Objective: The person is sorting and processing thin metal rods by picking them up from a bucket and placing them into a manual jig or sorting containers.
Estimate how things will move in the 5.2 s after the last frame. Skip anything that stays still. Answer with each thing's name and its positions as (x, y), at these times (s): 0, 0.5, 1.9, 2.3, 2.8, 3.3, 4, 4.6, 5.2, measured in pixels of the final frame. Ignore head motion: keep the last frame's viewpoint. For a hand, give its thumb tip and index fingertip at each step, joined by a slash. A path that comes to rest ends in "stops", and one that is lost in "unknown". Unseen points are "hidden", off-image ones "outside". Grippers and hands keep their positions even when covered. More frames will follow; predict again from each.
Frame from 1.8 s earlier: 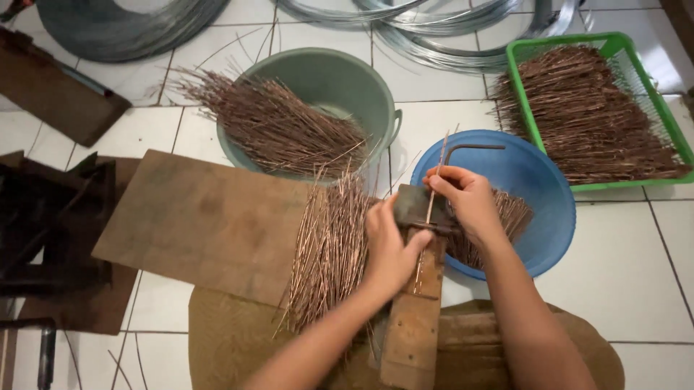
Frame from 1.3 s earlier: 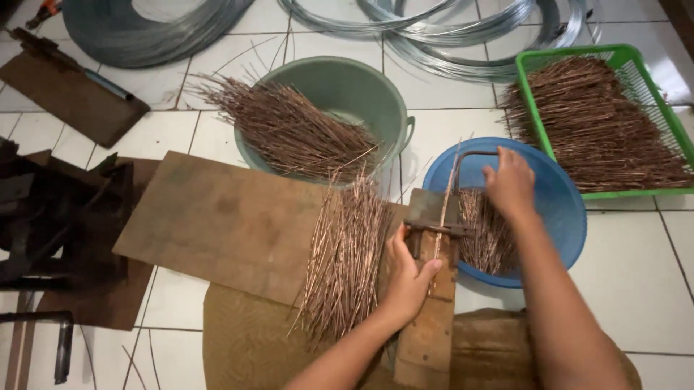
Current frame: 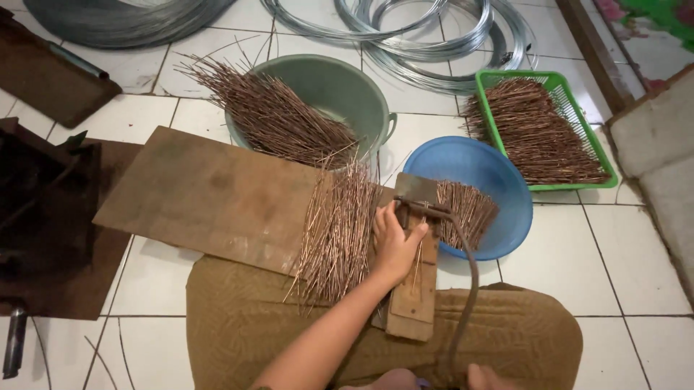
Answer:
small bunch of copper rods: (419, 256) (421, 256) (429, 242) (445, 258) (441, 229) (435, 183) hidden hidden hidden
left hand: (428, 226)/(396, 202) (426, 227)/(394, 205) (432, 235)/(429, 234) (428, 234)/(432, 228) (424, 233)/(413, 219) (423, 232)/(412, 217) (409, 244)/(400, 226) (347, 244)/(328, 227) (334, 245)/(328, 233)

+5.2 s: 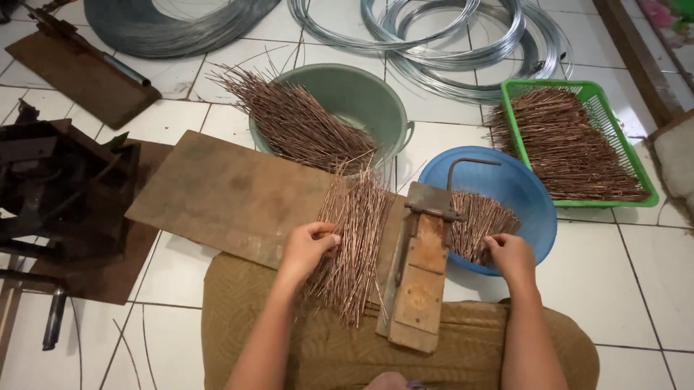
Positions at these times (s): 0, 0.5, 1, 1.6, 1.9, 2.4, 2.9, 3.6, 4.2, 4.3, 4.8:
small bunch of copper rods: (326, 217) (334, 200) (406, 109) (426, 273) (472, 251) (551, 205) (494, 203) (479, 115) (443, 161) (441, 173) (438, 190)
left hand: (337, 241)/(333, 230) (327, 212)/(337, 205) (381, 147)/(395, 145) (448, 247)/(439, 209) (457, 216)/(475, 209) (501, 219)/(530, 196) (472, 217)/(489, 207) (481, 123)/(482, 110) (449, 153)/(446, 146) (449, 159)/(446, 152) (447, 184)/(440, 170)
right hand: (488, 242)/(490, 243) (486, 242)/(489, 241) (490, 236)/(491, 234) (460, 228)/(469, 211) (460, 224)/(459, 219) (470, 240)/(465, 235) (452, 250)/(448, 241) (453, 161)/(445, 159) (449, 164)/(441, 170) (455, 157)/(447, 163) (449, 159)/(447, 155)

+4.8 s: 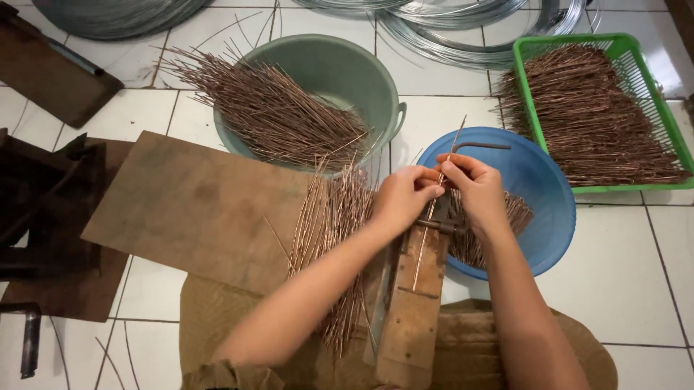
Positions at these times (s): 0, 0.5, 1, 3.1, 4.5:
bent metal jig lever: (457, 147) (457, 147) (457, 150) (524, 278) (454, 153)
small bunch of copper rods: (435, 200) (438, 203) (439, 201) (415, 290) (419, 273)
left hand: (444, 194)/(436, 177) (428, 261)/(389, 212) (428, 258)/(396, 212) (424, 255)/(387, 217) (428, 253)/(386, 210)
right hand: (446, 165)/(444, 158) (449, 165)/(445, 159) (474, 142)/(476, 136) (653, 389)/outside (408, 309)/(421, 301)

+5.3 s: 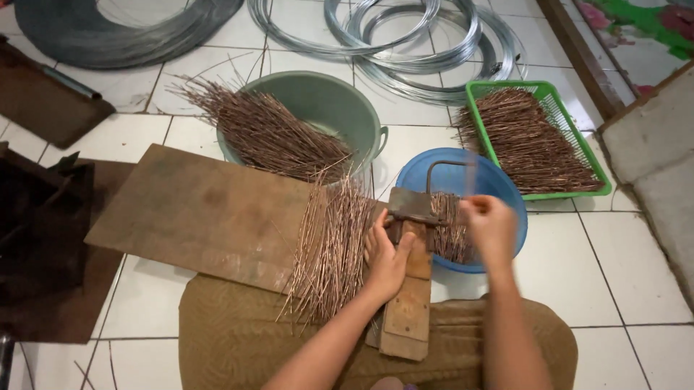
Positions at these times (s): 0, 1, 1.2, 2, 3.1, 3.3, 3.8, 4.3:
small bunch of copper rods: hidden hidden hidden (286, 225) (409, 312) (445, 284) (440, 233) (452, 197)
left hand: (413, 230)/(387, 208) (307, 250)/(286, 263) (311, 255)/(296, 260) (285, 241)/(281, 244) (425, 284)/(443, 278) (378, 254)/(390, 244) (455, 264)/(451, 194) (457, 216)/(470, 201)
right hand: (460, 204)/(468, 205) (477, 239)/(485, 244) (474, 240)/(480, 244) (471, 244)/(476, 244) (462, 241)/(459, 227) (469, 238)/(456, 226) (448, 240)/(438, 238) (422, 250)/(416, 240)

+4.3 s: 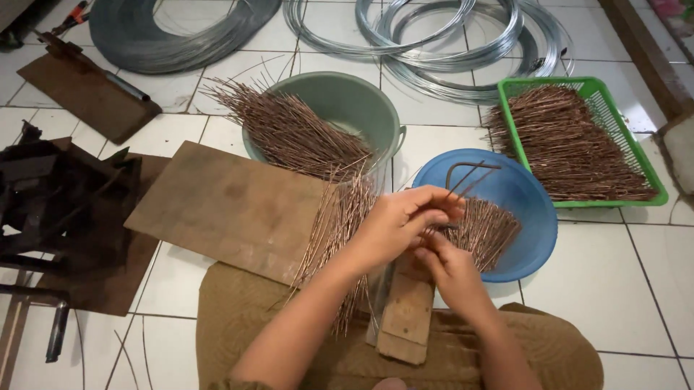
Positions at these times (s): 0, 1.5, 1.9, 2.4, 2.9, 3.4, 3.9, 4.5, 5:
small bunch of copper rods: (448, 199) (406, 245) (431, 244) (463, 192) (468, 135) (436, 167) (427, 202) (433, 195) (432, 196)
left hand: (446, 219)/(459, 203) (407, 235)/(416, 218) (425, 240)/(441, 229) (461, 197)/(469, 186) (473, 142)/(474, 133) (441, 160)/(441, 153) (434, 197)/(433, 186) (424, 246)/(393, 213) (424, 247)/(394, 219)
right hand: (421, 253)/(416, 243) (420, 296)/(393, 289) (429, 274)/(423, 260) (440, 224)/(440, 220) (438, 183)/(435, 180) (435, 183)/(427, 187) (433, 181)/(434, 174) (444, 180)/(443, 179) (464, 192)/(471, 189)

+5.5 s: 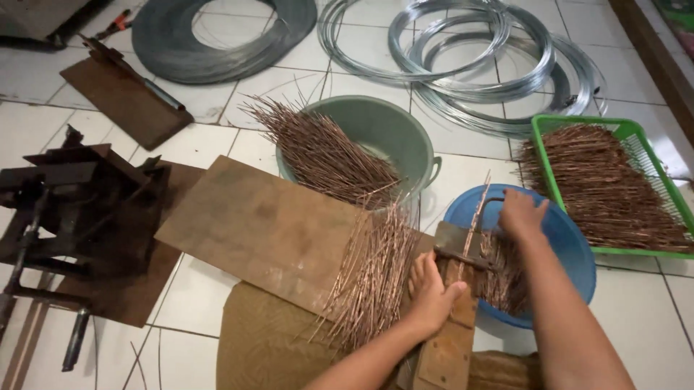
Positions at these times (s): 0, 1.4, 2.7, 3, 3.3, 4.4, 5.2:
small bunch of copper rods: (471, 234) (453, 307) (459, 302) (465, 300) (477, 305) hidden hidden
left hand: (462, 281)/(431, 249) (465, 276)/(431, 246) (469, 276)/(437, 249) (472, 281)/(439, 251) (476, 283)/(436, 250) (455, 298)/(437, 269) (345, 270)/(344, 270)

